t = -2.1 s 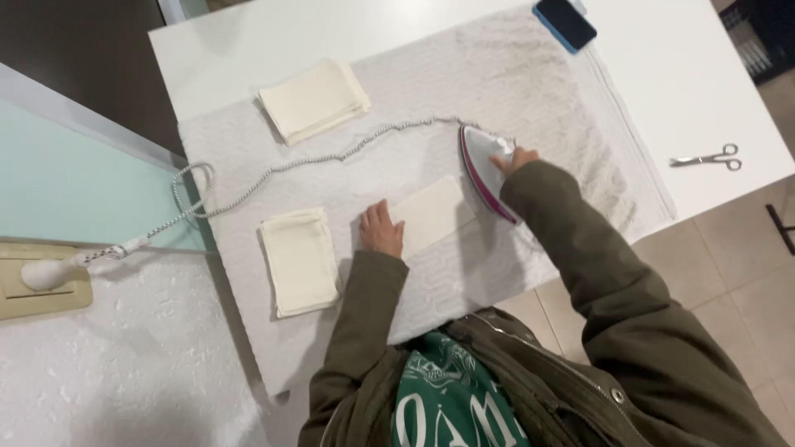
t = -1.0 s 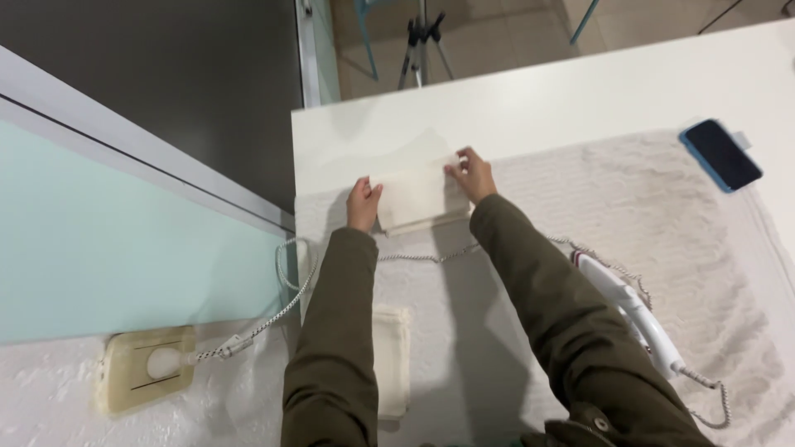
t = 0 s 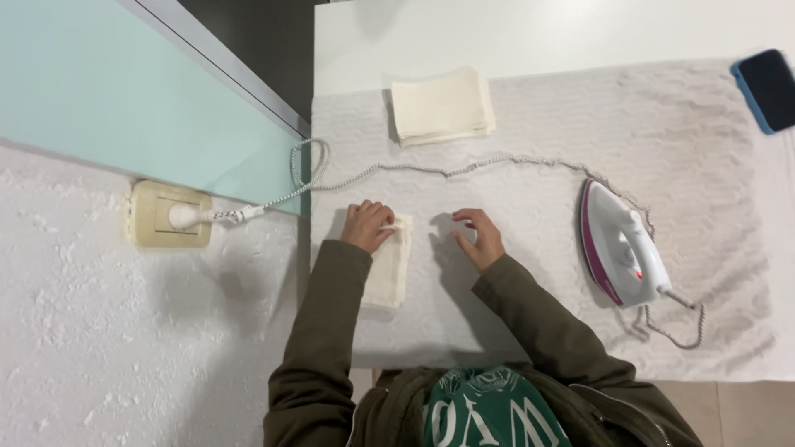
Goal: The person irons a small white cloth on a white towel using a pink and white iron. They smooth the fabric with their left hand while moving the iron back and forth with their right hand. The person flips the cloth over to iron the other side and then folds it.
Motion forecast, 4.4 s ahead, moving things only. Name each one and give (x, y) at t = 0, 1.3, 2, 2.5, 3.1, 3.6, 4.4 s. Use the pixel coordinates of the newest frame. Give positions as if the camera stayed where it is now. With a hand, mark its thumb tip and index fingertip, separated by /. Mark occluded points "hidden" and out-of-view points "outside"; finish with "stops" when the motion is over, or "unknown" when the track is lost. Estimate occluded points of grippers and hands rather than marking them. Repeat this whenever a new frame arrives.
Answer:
pink and white iron: (624, 246) (587, 218) (517, 242) (484, 255) (473, 254) (474, 261) (471, 255)
small white cloth: (385, 261) (503, 261) (486, 265) (507, 258) stops
left hand: (393, 235)/(390, 225) (468, 268)/(463, 251) (467, 276)/(458, 250) (446, 292)/(444, 271) (431, 299)/(431, 288) (428, 308)/(427, 285) (427, 306)/(417, 281)
right hand: (456, 232)/(458, 216) (599, 229)/(626, 214) (517, 251)/(539, 251) (477, 272)/(504, 272) (463, 273)/(489, 273) (457, 267)/(484, 265) (453, 270)/(479, 269)

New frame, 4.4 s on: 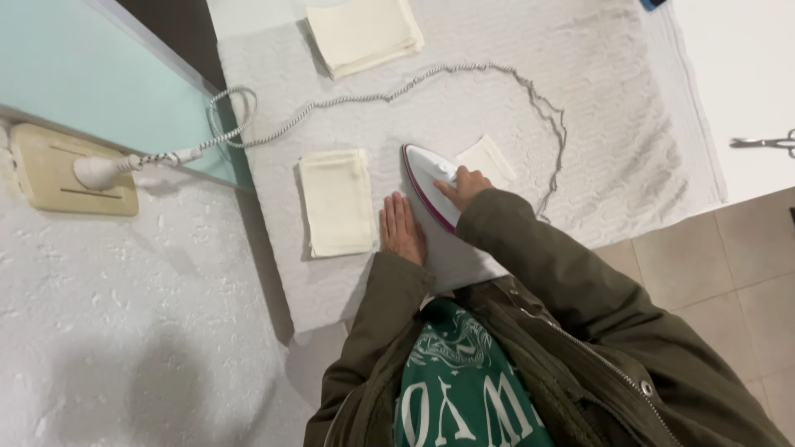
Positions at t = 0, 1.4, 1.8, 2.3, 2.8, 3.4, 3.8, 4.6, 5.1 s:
pink and white iron: (437, 185) (439, 188) (438, 187) (438, 190) (438, 186) (440, 188) (442, 182) (451, 184) (456, 170)
left hand: (417, 225)/(403, 200) (417, 222)/(404, 198) (418, 223)/(406, 200) (418, 224)/(405, 199) (419, 222)/(405, 196) (418, 221)/(405, 196) (417, 223)/(404, 196) (432, 214)/(419, 184) (432, 214)/(420, 185)
right hand: (434, 185)/(457, 181) (436, 185)/(460, 183) (432, 182)/(457, 183) (435, 184)/(459, 182) (436, 185)/(461, 183) (437, 184)/(463, 182) (438, 179)/(464, 179) (448, 175)/(473, 177) (453, 165)/(476, 170)

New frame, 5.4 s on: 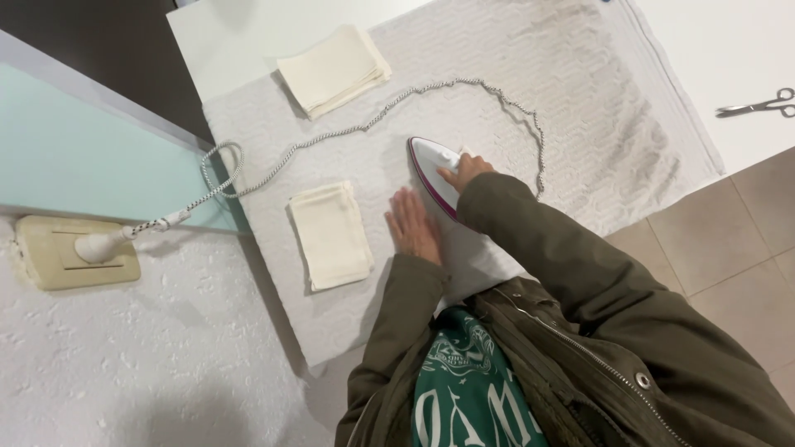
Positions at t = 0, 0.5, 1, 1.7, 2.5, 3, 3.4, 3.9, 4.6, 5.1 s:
pink and white iron: (443, 175) (447, 170) (452, 168) (462, 155) (504, 147) (473, 158) (473, 161) (473, 157) (474, 155) (496, 147)
right hand: (439, 170)/(464, 170) (441, 164)/(464, 159) (444, 157)/(469, 156) (459, 145)/(483, 149) (496, 135)/(520, 140) (469, 149)/(493, 153) (467, 147)/(490, 154) (467, 148)/(490, 154) (470, 146)/(492, 153) (493, 136)/(518, 139)

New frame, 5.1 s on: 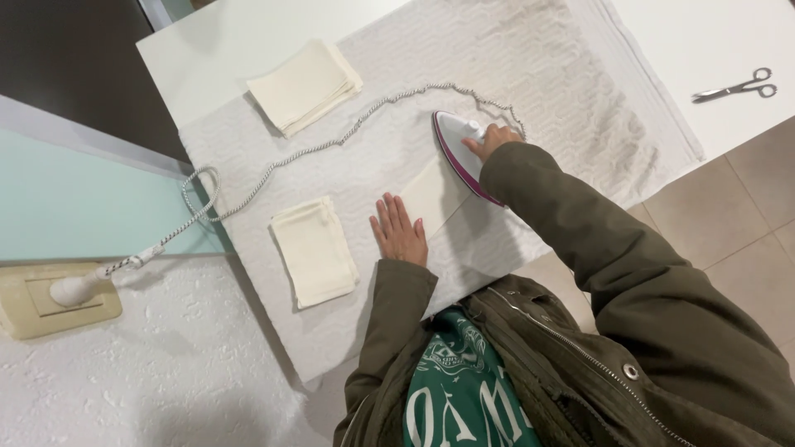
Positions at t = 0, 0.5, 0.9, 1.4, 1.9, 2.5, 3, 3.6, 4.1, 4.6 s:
pink and white iron: (467, 154) (510, 127) (510, 127) (510, 127) (493, 163) (416, 232) (408, 225) (413, 211) (413, 203) (428, 202)
left hand: (419, 221)/(395, 199) (405, 212)/(389, 201) (400, 201)/(387, 192) (427, 240)/(430, 231) (408, 247)/(396, 229) (396, 259)/(368, 238) (397, 260)/(367, 238) (397, 258)/(367, 236) (408, 241)/(379, 218) (407, 241)/(395, 224)
right hand: (464, 143)/(491, 143) (438, 166)/(424, 153) (449, 170)/(434, 165) (488, 163)/(478, 166) (483, 158)/(503, 152) (409, 231)/(432, 219) (402, 223)/(428, 215) (408, 207)/(434, 202) (408, 200)/(434, 195) (422, 196)/(448, 190)

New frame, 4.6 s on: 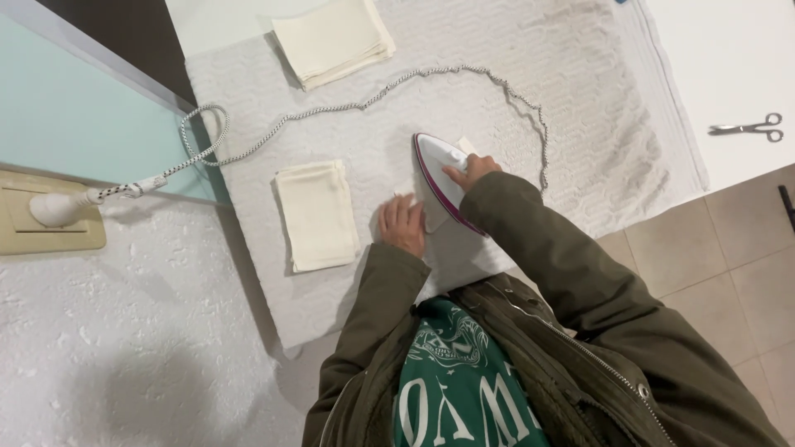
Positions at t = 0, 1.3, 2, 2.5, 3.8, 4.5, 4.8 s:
pink and white iron: (448, 178) (446, 173) (458, 156) (468, 151) (504, 137) (574, 108) (574, 108)
small white cloth: (435, 205) (435, 205) (435, 205) (435, 205) (435, 205) (452, 182) (402, 43)
left hand: (420, 214)/(412, 195) (437, 206)/(416, 177) (437, 208)/(415, 180) (438, 209)/(416, 180) (436, 205)/(417, 177) (427, 178)/(418, 177) (359, 41)/(358, 52)
right hand: (442, 170)/(468, 170) (442, 171)/(468, 172) (452, 147)/(473, 156) (461, 138)/(484, 143) (500, 123)/(521, 132) (481, 163)/(467, 147) (440, 24)/(437, 20)

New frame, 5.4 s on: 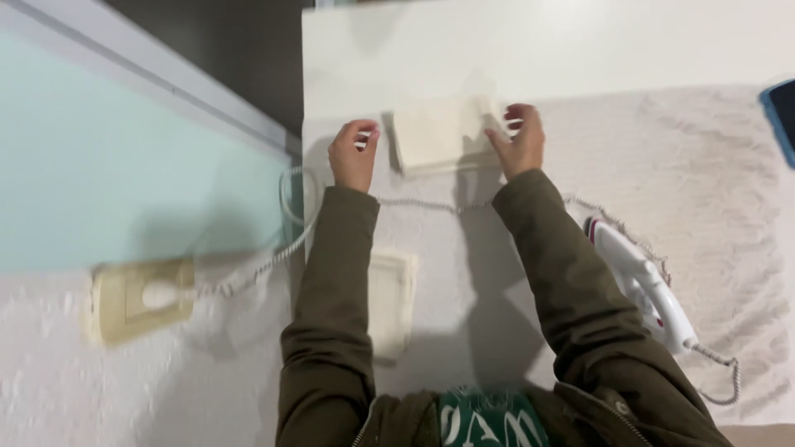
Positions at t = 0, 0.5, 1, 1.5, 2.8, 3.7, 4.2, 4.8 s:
pink and white iron: (641, 286) (641, 286) (641, 286) (641, 286) (459, 318) (444, 323) stops
small white cloth: (390, 307) (372, 312) (382, 353) (477, 317) (496, 312) stops
left hand: (376, 131)/(372, 125) (378, 285)/(374, 271) (403, 350)/(406, 345) (435, 304)/(435, 295) (415, 355)/(419, 334) stops
right hand: (486, 135)/(505, 119) (467, 300)/(476, 283) (434, 363)/(438, 323) (518, 306)/(526, 291) (450, 303)/(474, 304) (439, 308)/(461, 314) (438, 309)/(462, 309) (443, 308)/(468, 308)

